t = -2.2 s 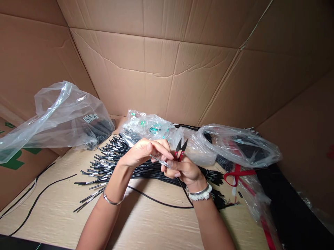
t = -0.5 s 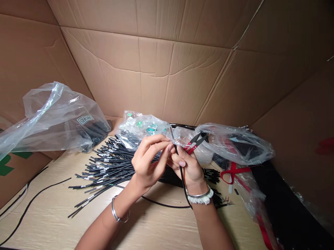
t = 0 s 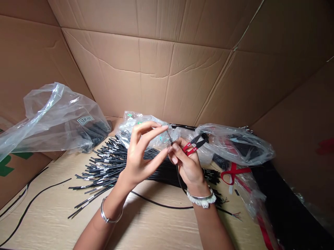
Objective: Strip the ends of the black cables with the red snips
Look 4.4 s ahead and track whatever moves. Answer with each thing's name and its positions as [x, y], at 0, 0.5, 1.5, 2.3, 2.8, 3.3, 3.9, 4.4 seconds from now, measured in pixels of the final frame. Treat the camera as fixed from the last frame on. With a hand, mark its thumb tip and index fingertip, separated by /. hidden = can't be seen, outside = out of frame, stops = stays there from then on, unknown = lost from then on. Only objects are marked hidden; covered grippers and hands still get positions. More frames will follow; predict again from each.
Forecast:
red snips: [194, 146] [197, 147] [186, 150] [180, 149] [197, 171] [218, 162] [222, 155] [205, 144]
black cable: [180, 182] [180, 184] [172, 141] [172, 143] [187, 159] [223, 210] [183, 186] [182, 184]
left hand: [168, 147]/[169, 127] [165, 145]/[171, 146] [167, 141]/[169, 141] [170, 138]/[167, 139] [187, 136]/[182, 137] [207, 144]/[205, 153] [199, 145]/[199, 154] [197, 149]/[194, 154]
right hand: [173, 144]/[171, 150] [173, 143]/[173, 150] [171, 143]/[172, 145] [166, 144]/[169, 145] [187, 167]/[187, 177] [214, 154]/[201, 157] [216, 153]/[208, 156] [204, 145]/[203, 144]

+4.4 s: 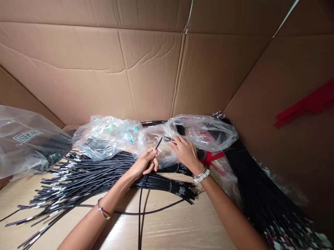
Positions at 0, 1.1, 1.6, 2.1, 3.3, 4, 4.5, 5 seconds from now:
red snips: [172, 141] [169, 144] [172, 145] [171, 145] [172, 148] stops
black cable: [141, 193] [135, 196] [134, 197] [133, 198] [125, 199] [103, 232] [99, 238] [96, 238]
left hand: [158, 150]/[158, 155] [157, 153]/[159, 159] [157, 152]/[160, 154] [157, 153]/[160, 156] [156, 154]/[158, 158] [153, 157]/[155, 163] [151, 158]/[153, 160] [151, 157]/[152, 161]
right hand: [170, 143]/[170, 141] [166, 144]/[165, 145] [169, 145]/[168, 147] [167, 144]/[167, 146] [166, 146]/[167, 151] [166, 149]/[168, 154] stops

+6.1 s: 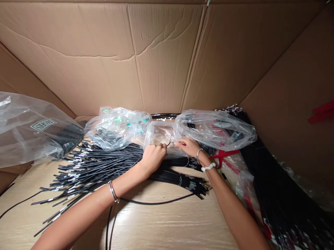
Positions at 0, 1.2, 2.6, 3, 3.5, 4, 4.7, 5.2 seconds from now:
red snips: [181, 143] [180, 143] [179, 140] [182, 135] [174, 137] [177, 140] [180, 136] [177, 139]
black cable: [109, 217] [109, 218] [121, 198] [132, 192] [139, 190] [137, 194] stops
left hand: [159, 150]/[162, 149] [160, 151]/[163, 149] [161, 145]/[164, 142] [162, 136]/[160, 141] [164, 137]/[160, 141] [166, 143]/[164, 149] [164, 144]/[162, 149] [162, 139]/[160, 144]
right hand: [175, 143]/[180, 149] [174, 143]/[176, 149] [175, 142]/[175, 143] [176, 134]/[175, 139] [172, 137]/[172, 139] [174, 140]/[171, 139] [174, 136]/[180, 141] [171, 138]/[174, 143]

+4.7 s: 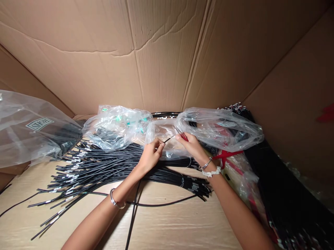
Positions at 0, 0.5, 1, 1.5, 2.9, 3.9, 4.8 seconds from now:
red snips: [182, 135] [178, 138] stops
black cable: [136, 197] [137, 195] [136, 196] [136, 197] [144, 191] [148, 191] [149, 190]
right hand: [176, 135]/[182, 141] [173, 138]/[175, 143] [172, 138]/[174, 142] [172, 138]/[175, 143] [173, 139]/[176, 146] [173, 138]/[175, 144] [172, 139]/[173, 143]

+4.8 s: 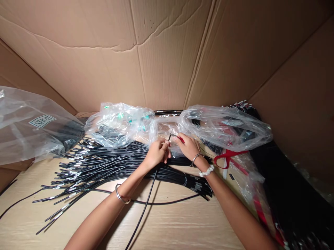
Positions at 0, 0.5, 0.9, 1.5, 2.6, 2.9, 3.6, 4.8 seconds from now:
red snips: [180, 138] [181, 138] [182, 138] [183, 136] [191, 136] [192, 137] [192, 138] [195, 137]
black cable: [151, 189] [151, 190] [150, 190] [151, 187] [160, 188] [159, 187] [161, 187] [158, 187]
left hand: [172, 140]/[171, 146] [171, 142]/[170, 147] [172, 142]/[170, 148] [172, 139]/[170, 145] [182, 142]/[180, 145] [180, 142]/[181, 150] [177, 142]/[177, 148] [178, 141]/[176, 148]
right hand: [174, 137]/[176, 141] [176, 138]/[179, 141] [177, 138]/[179, 141] [178, 136]/[179, 137] [179, 135]/[183, 142] [180, 136]/[182, 144] [180, 137]/[183, 146] [183, 137]/[179, 140]

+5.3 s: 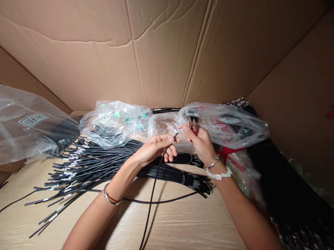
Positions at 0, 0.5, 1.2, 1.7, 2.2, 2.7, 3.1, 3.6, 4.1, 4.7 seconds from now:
red snips: [194, 127] [182, 132] [181, 135] stops
black cable: [154, 184] [154, 183] [154, 184] [154, 185] [152, 185] [148, 186] [138, 193] [134, 200] [130, 209] [128, 211]
left hand: [176, 138]/[179, 144] [171, 135]/[172, 139] [172, 136]/[173, 141] [172, 137]/[172, 142] [174, 138]/[171, 143] [173, 139]/[170, 144] [171, 140]/[169, 144] [169, 140]/[168, 146] [166, 141]/[168, 143] [163, 142]/[165, 141]
right hand: [182, 127]/[177, 131] [177, 131]/[179, 134] [175, 134]/[176, 138] [176, 133]/[177, 138] [176, 134]/[178, 139] [177, 134]/[179, 139] [175, 136]/[179, 141] [175, 135]/[179, 141] [175, 135]/[178, 140] [175, 133]/[177, 138]

